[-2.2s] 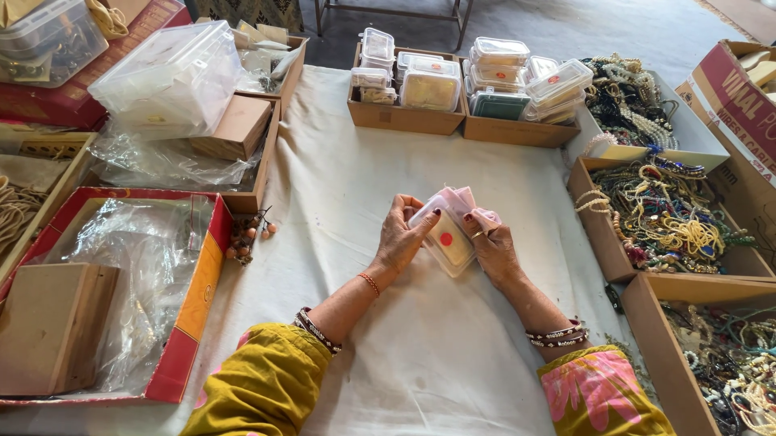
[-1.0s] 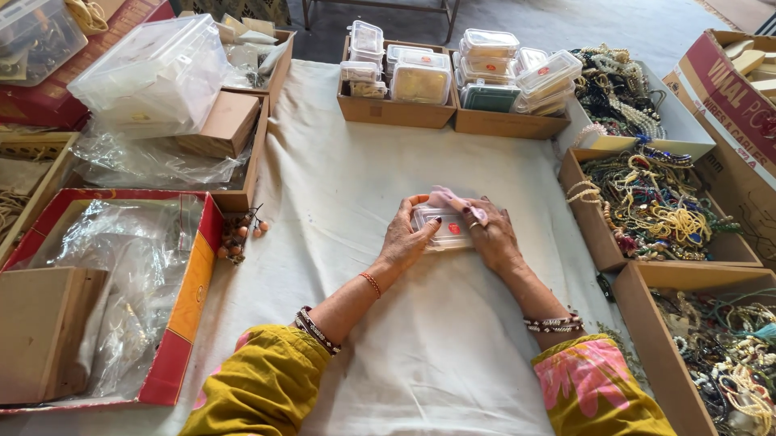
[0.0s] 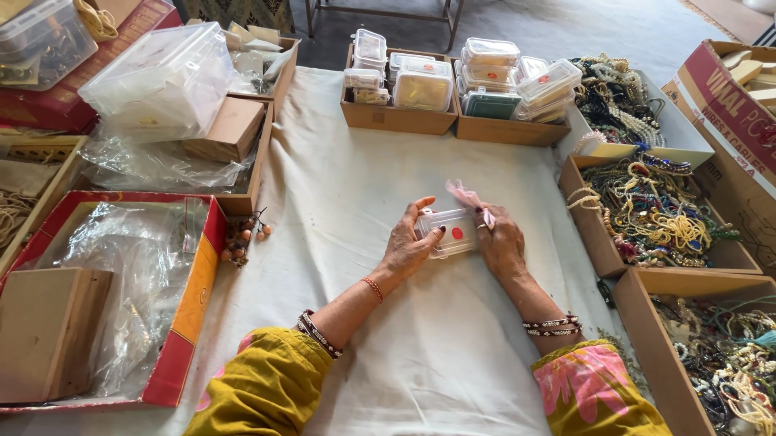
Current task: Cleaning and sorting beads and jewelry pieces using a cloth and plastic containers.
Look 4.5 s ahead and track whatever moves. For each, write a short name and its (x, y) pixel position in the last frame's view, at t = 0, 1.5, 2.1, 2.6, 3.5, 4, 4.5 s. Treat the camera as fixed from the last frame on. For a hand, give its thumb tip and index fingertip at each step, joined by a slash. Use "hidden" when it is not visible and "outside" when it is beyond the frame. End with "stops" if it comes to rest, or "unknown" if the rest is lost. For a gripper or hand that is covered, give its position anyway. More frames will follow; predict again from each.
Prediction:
small clear plastic container with red dot sticker: (449, 233) (449, 205) (409, 79) (410, 57) (431, 58) stops
pink cloth: (470, 202) (476, 240) (455, 201) (456, 199) (460, 207) (460, 240) (461, 254)
left hand: (442, 230)/(432, 199) (419, 213)/(405, 193) (377, 93)/(362, 82) (391, 64)/(375, 55) (465, 194)/(469, 174) (447, 246)/(460, 213) (460, 296)/(455, 257)
right hand: (479, 213)/(479, 203) (496, 206)/(479, 200) (455, 218)/(456, 213) (452, 220)/(455, 216) (454, 220)/(458, 211) (466, 213)/(471, 196) (451, 229)/(454, 221)

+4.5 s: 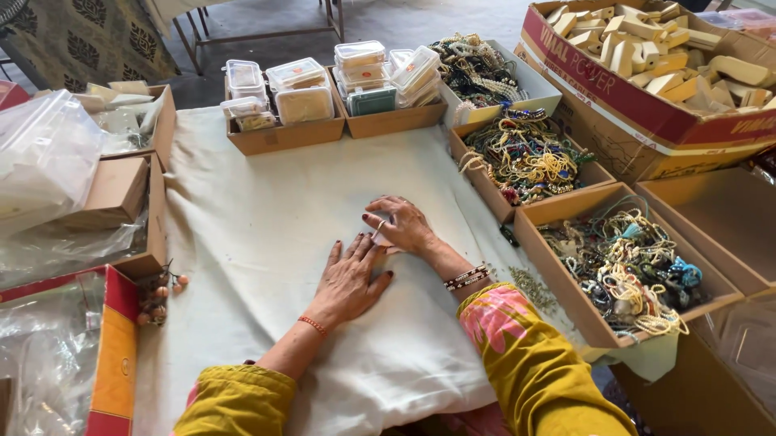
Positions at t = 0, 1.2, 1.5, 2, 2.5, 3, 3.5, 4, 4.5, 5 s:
pink cloth: (382, 237) (381, 237) (383, 242) (389, 231) (363, 237) (362, 231) (379, 237) (380, 251) (384, 248) (386, 244)
left hand: (388, 275)/(377, 242) (387, 273)/(382, 238) (388, 277)/(381, 243) (392, 269)/(386, 234) (364, 250)/(348, 207) (338, 217)/(330, 209) (381, 244)/(374, 221) (384, 255)/(375, 228) (379, 244)/(372, 221) (380, 243)/(372, 224)
right hand: (366, 217)/(369, 210) (373, 220)/(373, 213) (374, 220)/(374, 216) (378, 207)/(379, 204) (351, 226)/(352, 198) (373, 205)/(369, 197) (393, 198)/(382, 188) (374, 214)/(369, 211) (483, 138)/(484, 135) (557, 153)/(558, 150)

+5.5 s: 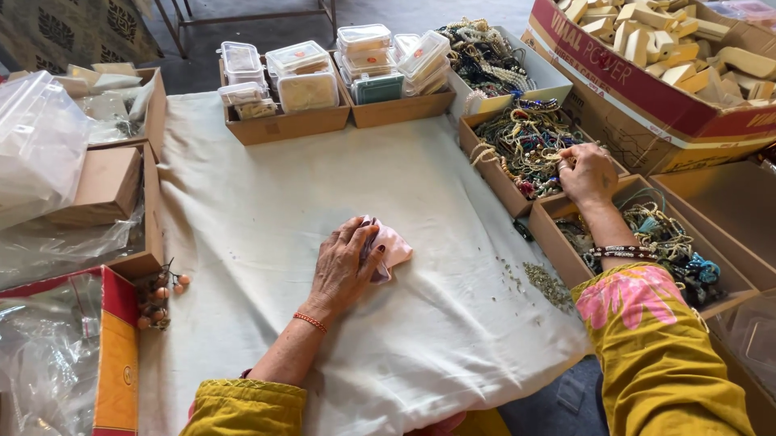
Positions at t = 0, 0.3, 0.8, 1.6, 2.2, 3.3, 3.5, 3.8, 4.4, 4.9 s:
pink cloth: (386, 248) (387, 247) (386, 248) (384, 251) (385, 252) (371, 252) (371, 252) (357, 258) (433, 175) (431, 191)
cream and gold bead necklace: hidden hidden hidden (639, 249) (647, 211) (350, 207) (332, 204) (325, 223) (347, 216) (350, 223)
left hand: (380, 247)/(371, 227) (380, 248)/(371, 227) (380, 246)/(371, 225) (376, 242)/(368, 219) (377, 243)/(370, 221) (351, 230)/(342, 212) (304, 225)/(293, 200) (303, 223)/(290, 200) (327, 220)/(337, 202) (309, 212)/(316, 201)
right hand: (562, 161)/(562, 156) (574, 141)/(575, 140) (578, 117)/(571, 112) (646, 250)/(625, 230) (690, 160)/(688, 155) (369, 175)/(360, 163) (365, 177)/(361, 165) (348, 253)/(343, 221) (386, 203)/(387, 178) (375, 214)/(377, 206)

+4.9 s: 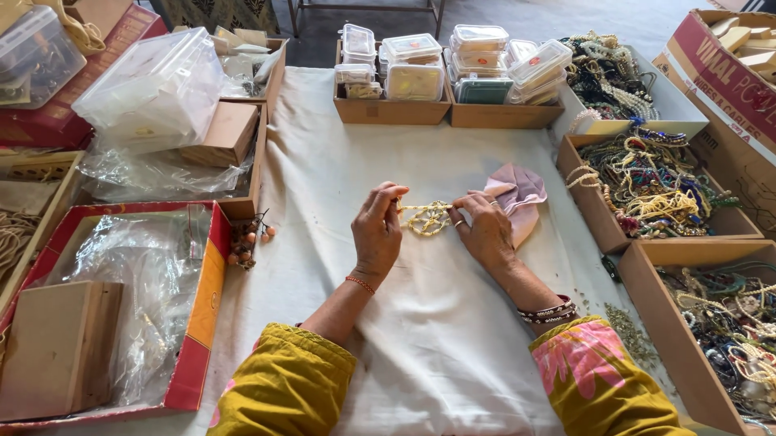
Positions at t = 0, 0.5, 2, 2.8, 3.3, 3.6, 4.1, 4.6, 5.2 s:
pink cloth: (515, 197) (515, 197) (509, 211) (556, 199) (547, 209) stops
cream and gold bead necklace: (427, 218) (427, 205) (422, 216) (424, 214) (425, 212) (473, 216) (445, 210) (441, 196) (408, 191)
left hand: (393, 199)/(402, 189) (332, 189)/(332, 171) (355, 201)/(351, 185) (356, 205)/(354, 205) (377, 197)/(375, 192) (422, 223)/(426, 212) (351, 183)/(350, 178) (371, 193)/(378, 197) (307, 165)/(315, 160)
right hand: (451, 214)/(454, 207) (507, 180)/(503, 181) (500, 198)/(508, 168) (483, 203)/(494, 195) (473, 207)/(478, 198) (423, 237)/(423, 216) (566, 162)/(561, 163) (491, 188)/(498, 167) (455, 201)/(454, 204)

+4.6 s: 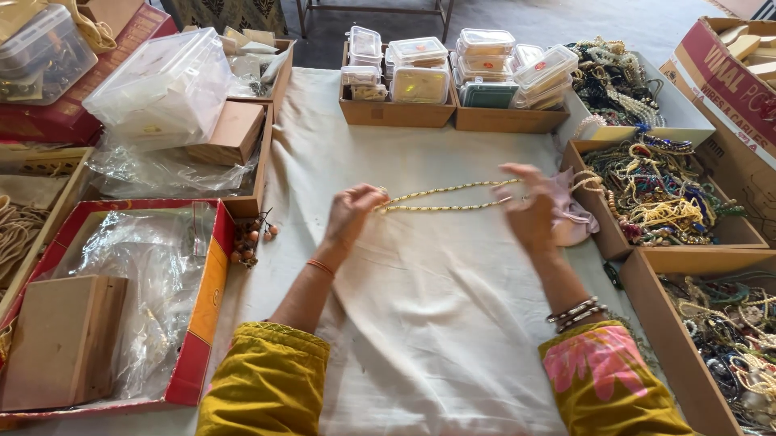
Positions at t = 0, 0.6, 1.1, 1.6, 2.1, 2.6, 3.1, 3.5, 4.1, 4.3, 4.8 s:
pink cloth: (567, 211) (567, 211) (567, 211) (567, 211) (567, 211) (567, 211) (567, 211) (567, 211) (556, 191) (505, 178) (450, 199)
cream and gold bead necklace: (449, 197) (416, 193) (414, 214) (407, 206) (427, 230) (429, 193) (426, 193) (429, 191) (441, 198) (440, 199) (435, 231)
left hand: (379, 194)/(386, 198) (316, 166)/(324, 160) (440, 240)/(442, 210) (323, 162)/(337, 161) (420, 214)/(427, 215) (303, 170)/(311, 172) (325, 181)/(322, 184) (382, 221)/(379, 199) (383, 219)/(379, 218) (408, 241)/(405, 242) (400, 247)/(395, 247)
right hand: (499, 190)/(506, 169) (463, 203)/(462, 206) (443, 221)/(441, 213) (478, 194)/(481, 193) (451, 206)/(457, 203) (546, 180)/(540, 181) (551, 175)/(559, 160) (479, 208)/(481, 184) (543, 211)/(553, 198) (518, 184)/(517, 173) (480, 216)/(474, 200)

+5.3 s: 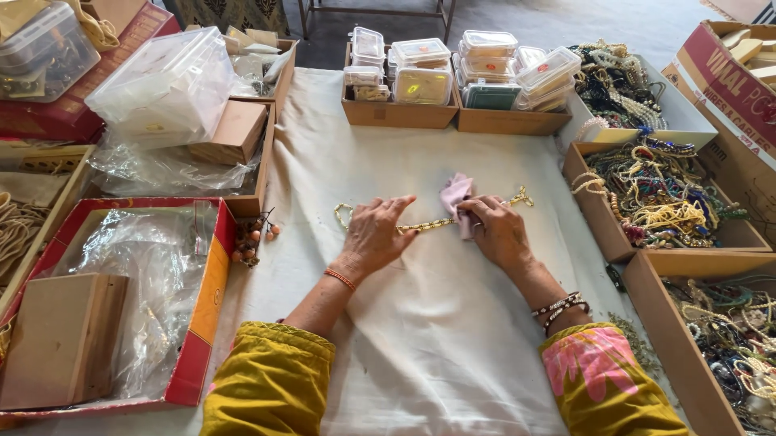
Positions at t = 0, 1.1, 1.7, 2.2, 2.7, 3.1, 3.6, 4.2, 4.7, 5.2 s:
pink cloth: (460, 200) (510, 198) (477, 191) (460, 195) (543, 185) (435, 207) (553, 187) (478, 185) (511, 184) (437, 207)
cream and gold bead necklace: (434, 224) (443, 219) (434, 218) (438, 221) (452, 217) (475, 212) (473, 205) (504, 201) (477, 208) (499, 203)
left hand: (414, 233)/(412, 198) (402, 229)/(397, 230) (403, 231)/(397, 230) (406, 230)/(402, 229) (404, 229)/(401, 227) (404, 229)/(400, 228) (404, 229)/(402, 225) (417, 239)/(412, 225) (424, 243)/(417, 229) (413, 236)/(410, 233)
right hand: (470, 215)/(462, 205) (507, 201)/(504, 198) (459, 214)/(453, 203) (467, 218)/(445, 197) (531, 205)/(521, 196) (437, 234)/(417, 219) (536, 203)/(527, 193) (463, 214)/(453, 204) (508, 209)/(498, 196) (432, 236)/(420, 223)

